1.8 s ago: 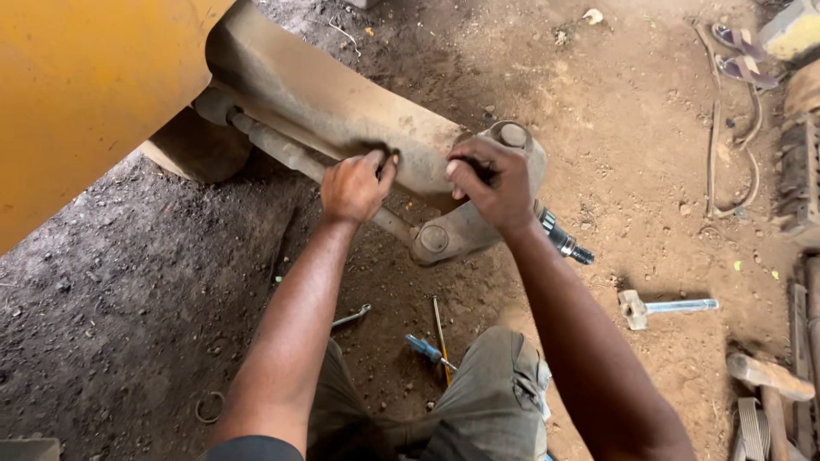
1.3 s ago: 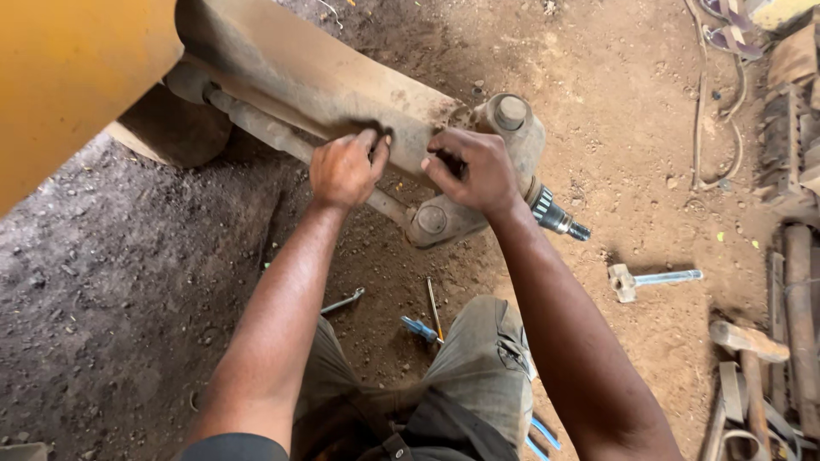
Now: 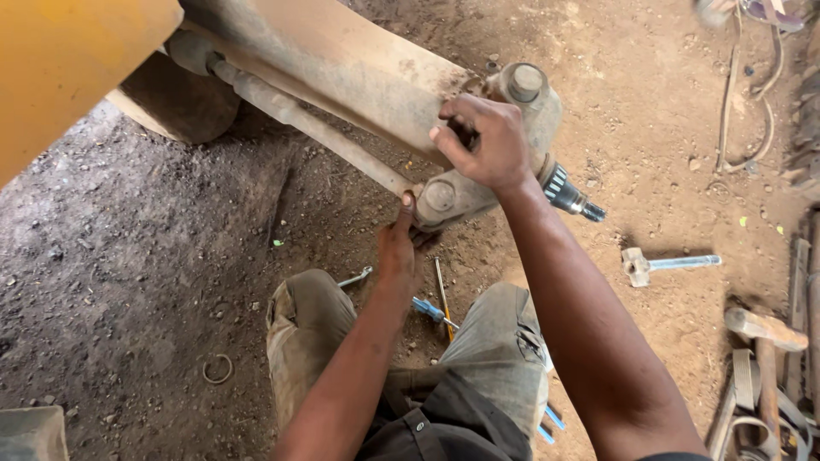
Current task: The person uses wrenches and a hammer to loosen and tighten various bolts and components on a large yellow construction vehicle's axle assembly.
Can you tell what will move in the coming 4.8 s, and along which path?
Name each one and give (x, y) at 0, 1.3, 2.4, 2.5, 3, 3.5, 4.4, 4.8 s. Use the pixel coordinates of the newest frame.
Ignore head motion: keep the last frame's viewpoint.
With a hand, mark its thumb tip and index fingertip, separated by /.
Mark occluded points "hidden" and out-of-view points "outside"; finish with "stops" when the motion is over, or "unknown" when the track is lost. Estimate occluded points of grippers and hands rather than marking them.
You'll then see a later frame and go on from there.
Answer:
silver combination wrench: hidden hidden (435, 198) (428, 206) (411, 235) (411, 209) (414, 206) (426, 183)
left hand: (406, 197)/(427, 210) (395, 183)/(393, 209) (407, 178)/(415, 143) (395, 185)/(387, 136) (383, 233)/(389, 217) (407, 225)/(407, 221) (404, 234)/(407, 212) (420, 210)/(420, 210)
right hand: (441, 128)/(447, 118) outside/(777, 28) (466, 240)/(455, 244) (460, 254)/(450, 259) (469, 215)/(455, 233) (458, 120)/(457, 96) (450, 130)/(461, 101) (453, 131)/(461, 103)

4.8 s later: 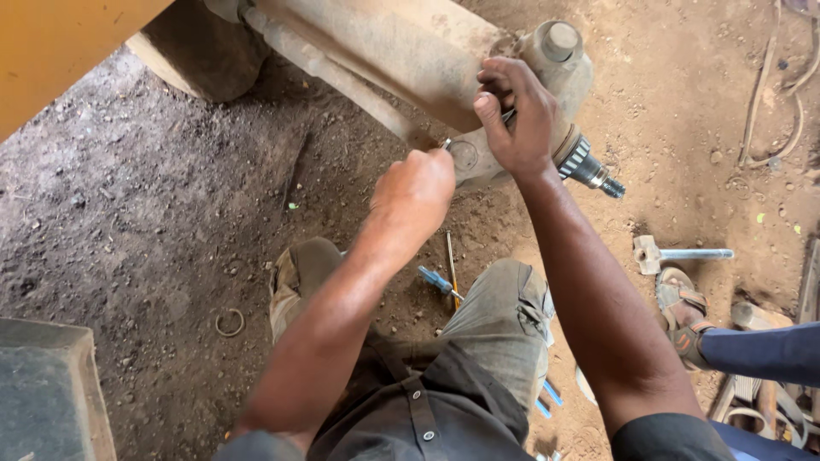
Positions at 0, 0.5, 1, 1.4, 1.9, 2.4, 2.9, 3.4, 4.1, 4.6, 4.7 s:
silver combination wrench: (445, 146) (435, 153) (442, 146) (457, 115) (448, 123) (442, 128) (437, 133) (439, 36) (401, 178) (411, 163) (414, 154)
left hand: (437, 174)/(437, 175) (446, 181)/(441, 174) (336, 176)/(399, 199) (412, 39)/(449, 95) (509, 6)/(517, 14) outside (483, 62)/(488, 35) (446, 4)/outside (392, 195)/(396, 190) (408, 186)/(414, 176) (399, 171)/(407, 165)
right hand: (478, 90)/(487, 63) (484, 81)/(491, 55) (506, 77)/(497, 59) (535, 78)/(510, 65) (553, 79)/(516, 86) (557, 87)/(520, 98) (544, 75)/(517, 86) stops

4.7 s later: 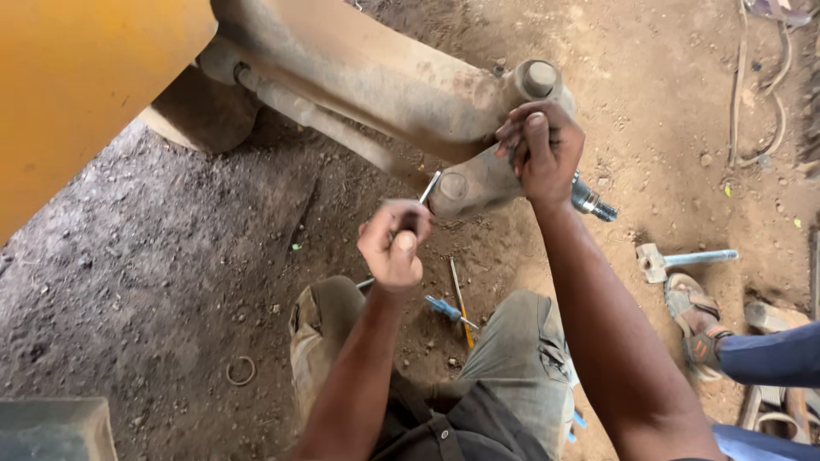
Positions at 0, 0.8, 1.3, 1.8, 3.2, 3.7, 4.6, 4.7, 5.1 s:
silver combination wrench: (424, 196) (431, 175) (434, 166) (411, 115) (403, 207) (418, 196) (426, 167) (426, 165) (431, 162)
left hand: (412, 214)/(419, 205) (503, 25)/outside (459, 80)/(459, 74) (398, 105)/(400, 97) (391, 230)/(392, 220) (372, 214)/(387, 188) (503, 17)/outside (505, 20)/outside (460, 69)/(459, 69)
right hand: (542, 110)/(514, 119) (549, 105)/(515, 112) (540, 106)/(513, 116) (537, 92)/(514, 105) (534, 98)/(509, 111) (531, 101)/(507, 113) stops

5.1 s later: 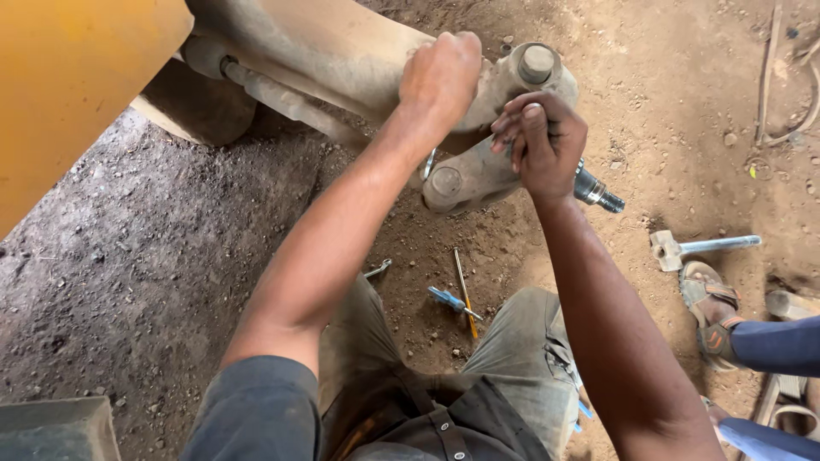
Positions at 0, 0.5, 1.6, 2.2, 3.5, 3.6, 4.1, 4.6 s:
silver combination wrench: (430, 159) (426, 85) (408, 200) (453, 144) (401, 220) (402, 218) (408, 221) (419, 213)
left hand: (459, 59)/(458, 59) (401, 82)/(400, 58) (408, 222)/(424, 170) (526, 28)/(506, 23) (404, 231)/(397, 231) (403, 233)/(396, 233) (414, 233)/(408, 239) (424, 236)/(416, 238)
right hand: (536, 102)/(511, 111) (548, 97)/(522, 106) (552, 104)/(523, 112) (553, 102)/(527, 109) (548, 106)/(526, 110) (546, 107)/(525, 111) (535, 107)/(521, 112) (534, 107)/(523, 113)

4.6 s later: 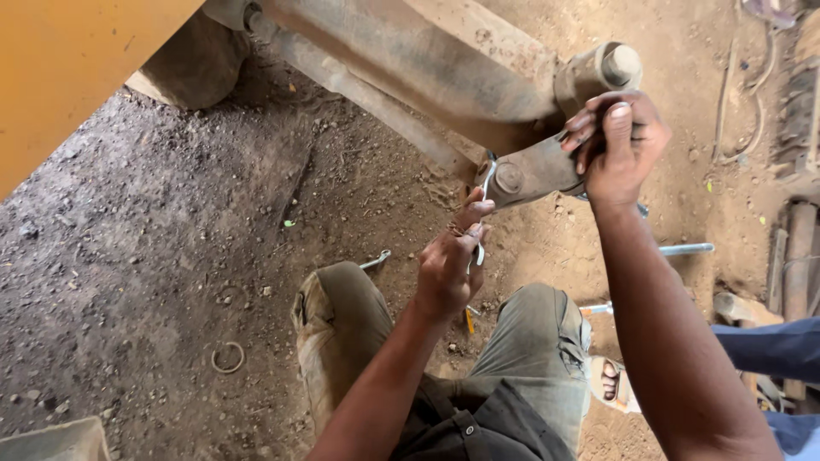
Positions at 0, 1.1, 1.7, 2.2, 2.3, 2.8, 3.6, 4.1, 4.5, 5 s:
silver combination wrench: (483, 205) (502, 176) (494, 164) (489, 158) (492, 144) (484, 146) (481, 145) (481, 137) stops
left hand: (485, 230)/(482, 232) (567, 197)/(555, 208) (646, 89)/(656, 37) (593, 1)/outside (576, 5)/outside (534, 29)/(528, 27) (530, 68)/(538, 53) (530, 58)/(529, 43) (535, 57)/(537, 45) (528, 76)/(536, 48)
right hand: (626, 102)/(595, 107) (635, 103)/(599, 105) (649, 98)/(603, 117) (657, 102)/(610, 114) (654, 102)/(610, 115) (638, 101)/(598, 104) (631, 95)/(592, 101) (629, 94)/(589, 101) (629, 91)/(590, 99) (626, 87)/(591, 96)

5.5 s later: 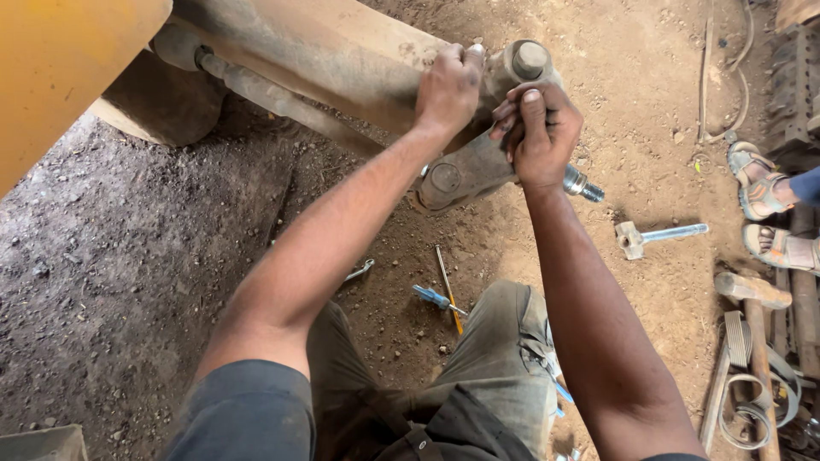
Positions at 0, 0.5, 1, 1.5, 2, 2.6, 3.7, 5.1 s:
silver combination wrench: (424, 170) (420, 188) (406, 203) (377, 200) (432, 163) (429, 157) (391, 164) (430, 159)
left hand: (475, 46)/(475, 76) (412, 217)/(428, 218) (397, 233)/(395, 236) (365, 208)/(365, 204) (432, 139)/(414, 142) (403, 149)/(400, 151) (379, 163)/(370, 164) (407, 129)/(403, 139)

